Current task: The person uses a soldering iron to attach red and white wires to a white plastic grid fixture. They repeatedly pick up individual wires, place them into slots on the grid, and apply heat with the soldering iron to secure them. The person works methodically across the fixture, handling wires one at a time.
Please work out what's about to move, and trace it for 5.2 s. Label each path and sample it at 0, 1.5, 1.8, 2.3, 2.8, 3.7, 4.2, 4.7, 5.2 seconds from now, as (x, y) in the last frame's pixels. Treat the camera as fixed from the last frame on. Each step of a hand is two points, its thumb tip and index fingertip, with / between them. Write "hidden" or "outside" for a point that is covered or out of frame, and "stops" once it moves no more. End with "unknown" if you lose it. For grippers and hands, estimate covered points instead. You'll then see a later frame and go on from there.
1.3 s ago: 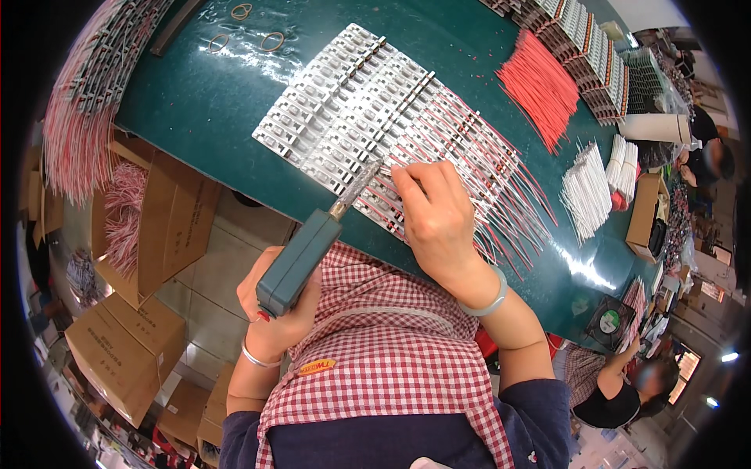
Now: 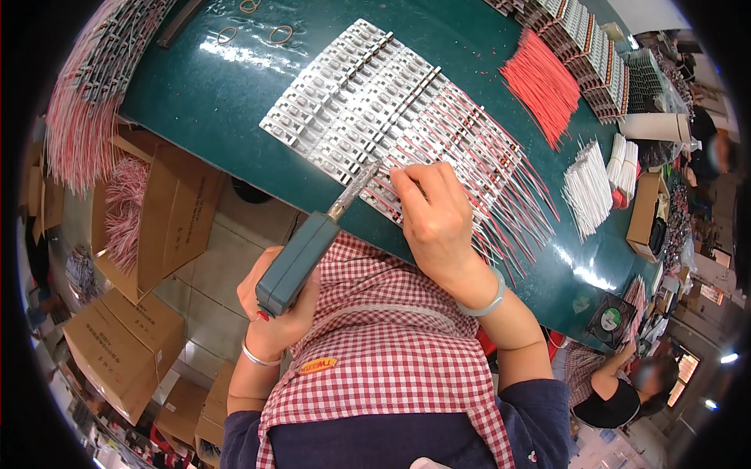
dark green soldering gun: (305, 251) (304, 258) (289, 262) (292, 266) (300, 265) (287, 277) (293, 275) (265, 273) (244, 223)
left hand: (311, 272)/(301, 258) (308, 278)/(301, 269) (303, 285)/(292, 266) (304, 290)/(293, 272) (306, 286)/(300, 275) (298, 298)/(288, 282) (302, 293)/(294, 281) (288, 292)/(271, 273) (281, 246)/(249, 211)
right hand: (405, 193)/(401, 172) (397, 199)/(395, 180) (398, 199)/(395, 180) (395, 202)/(387, 188) (395, 207)/(388, 186) (393, 216)/(384, 195) (388, 212)/(384, 192) (389, 212)/(385, 192) (417, 186)/(428, 174)

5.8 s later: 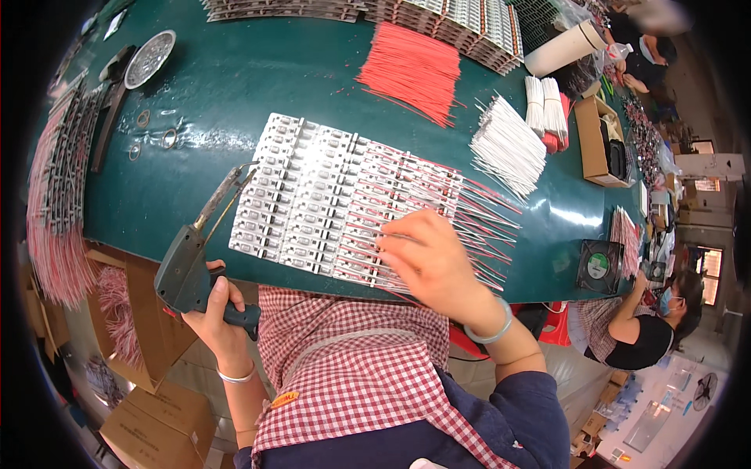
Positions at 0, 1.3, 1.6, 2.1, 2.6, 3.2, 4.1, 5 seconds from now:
dark green soldering gun: (188, 264) (189, 252) (188, 256) (185, 258) (238, 230) (257, 218) (255, 219) (236, 230)
small bunch of red wires: hidden hidden (364, 79) (371, 87) (322, 145) stops
left hand: (221, 278)/(205, 260) (223, 269)/(199, 248) (222, 274)/(198, 250) (223, 281)/(194, 250) (261, 257)/(238, 235) (273, 239)/(260, 226) (271, 241)/(258, 227) (261, 250)/(241, 226)
right hand: (387, 258)/(388, 248) (412, 86)/(398, 76) (393, 111)/(388, 112) (383, 128)/(375, 125) (347, 154)/(330, 139) stops

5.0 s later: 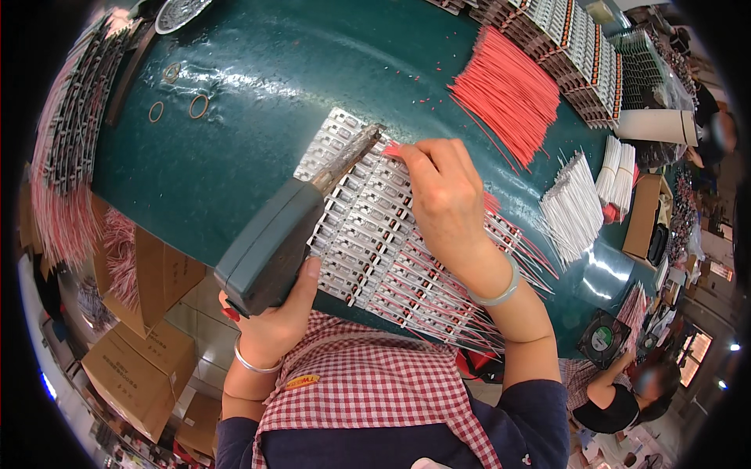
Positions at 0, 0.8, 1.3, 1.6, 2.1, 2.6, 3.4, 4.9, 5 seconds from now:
dark green soldering gun: (280, 234) (298, 243) (292, 248) (289, 249) (308, 242) hidden (282, 242) (281, 256) (283, 256)
small bunch of red wires: (393, 150) (389, 162) (387, 163) (386, 163) (386, 165) (387, 166) (385, 165) (382, 173) (381, 173)
left hand: (306, 261)/(288, 232) (315, 267)/(303, 253) (310, 271)/(300, 255) (308, 272)/(296, 257) (315, 266)/(308, 251) (67, 185)/(45, 170) (306, 267)/(288, 247) (304, 278)/(289, 260) (304, 277)/(292, 262)

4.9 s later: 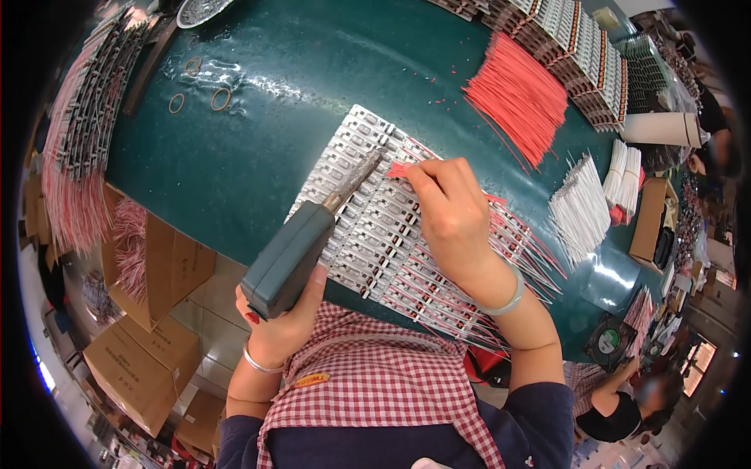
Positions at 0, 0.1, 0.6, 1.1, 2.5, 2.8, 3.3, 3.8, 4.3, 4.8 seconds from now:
dark green soldering gun: (297, 247) (299, 248) (313, 244) (301, 250) (240, 247) (287, 257) (310, 257) (299, 263) (300, 269) (306, 269)
small bunch of red wires: (398, 170) (398, 171) (396, 170) (396, 170) (398, 170) (391, 179) (389, 180) (389, 180) (388, 190) (383, 191)
left hand: (319, 270)/(305, 251) (319, 269)/(308, 253) (327, 265)/(318, 251) (320, 270)/(310, 256) (284, 280)/(268, 241) (312, 284)/(293, 257) (324, 279)/(317, 268) (319, 285)/(310, 269) (317, 289)/(307, 272) (317, 289)/(308, 277)
right hand: (421, 192)/(414, 168) (420, 190)/(413, 168) (418, 188)/(412, 166) (417, 187)/(412, 168) (419, 191)/(414, 169) (417, 195)/(406, 177) (413, 198)/(405, 176) (413, 198)/(407, 177) (412, 209)/(402, 186) (407, 208)/(398, 185)

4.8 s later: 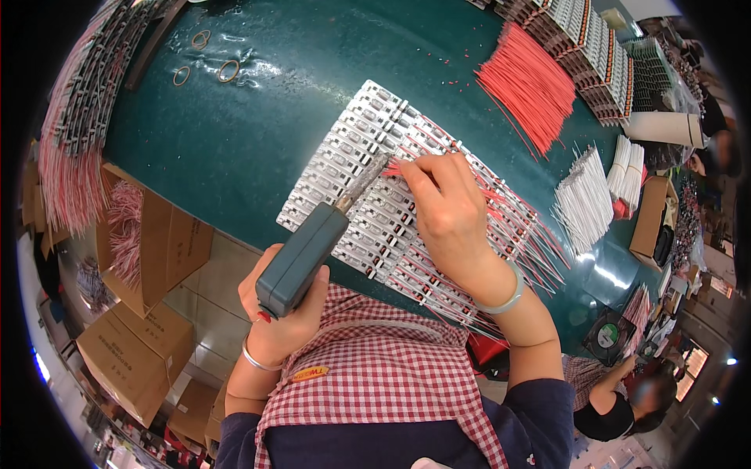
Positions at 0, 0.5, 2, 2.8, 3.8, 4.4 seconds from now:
dark green soldering gun: (310, 247) (291, 256) (287, 265) (303, 264) (295, 274) (290, 273)
small bunch of red wires: (393, 169) (394, 168) (387, 177) (382, 187) (378, 196) (379, 195)
left hand: (321, 269)/(312, 255) (313, 277)/(299, 256) (307, 285)/(297, 266) (313, 285)/(307, 272) (305, 293)/(299, 277) (305, 293)/(297, 278)
right hand: (417, 188)/(410, 164) (417, 186)/(412, 164) (410, 193)/(403, 174) (405, 204)/(397, 183) (402, 212)/(394, 191) (401, 212)/(395, 191)

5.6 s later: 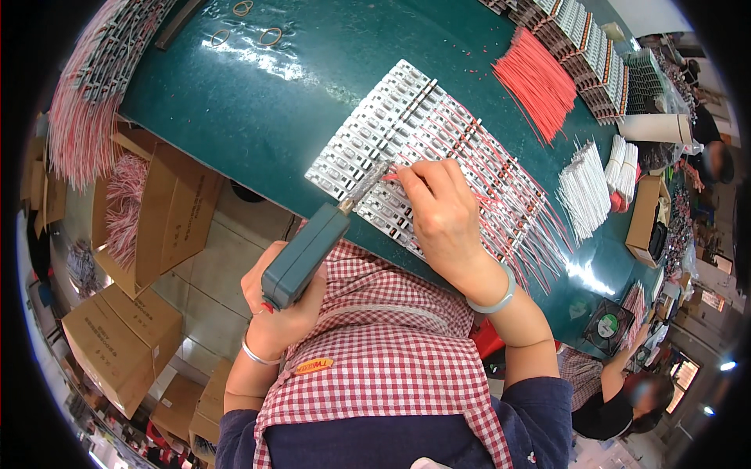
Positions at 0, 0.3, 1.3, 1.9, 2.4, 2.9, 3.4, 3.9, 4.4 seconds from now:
dark green soldering gun: (313, 245) (300, 250) (311, 251) (297, 257) (306, 257) (308, 256) (293, 262) (300, 263) (302, 262)
small bunch of red wires: (392, 176) (392, 175) (388, 181) (388, 183) (386, 184) (387, 185) (387, 183) (383, 188) (384, 189)
left hand: (318, 269)/(314, 259) (311, 274)/(306, 257) (316, 272)/(310, 262) (310, 279)/(300, 259) (314, 279)/(304, 263) (314, 278)/(309, 266) (309, 282)/(298, 264) (311, 284)/(301, 268) (311, 282)/(304, 270)
right hand: (413, 193)/(408, 168) (414, 193)/(408, 169) (409, 197)/(403, 175) (411, 199)/(405, 178) (405, 204)/(397, 184) (406, 203)/(400, 184) (405, 201)/(400, 182) (402, 204)/(394, 191) (397, 205)/(395, 189)

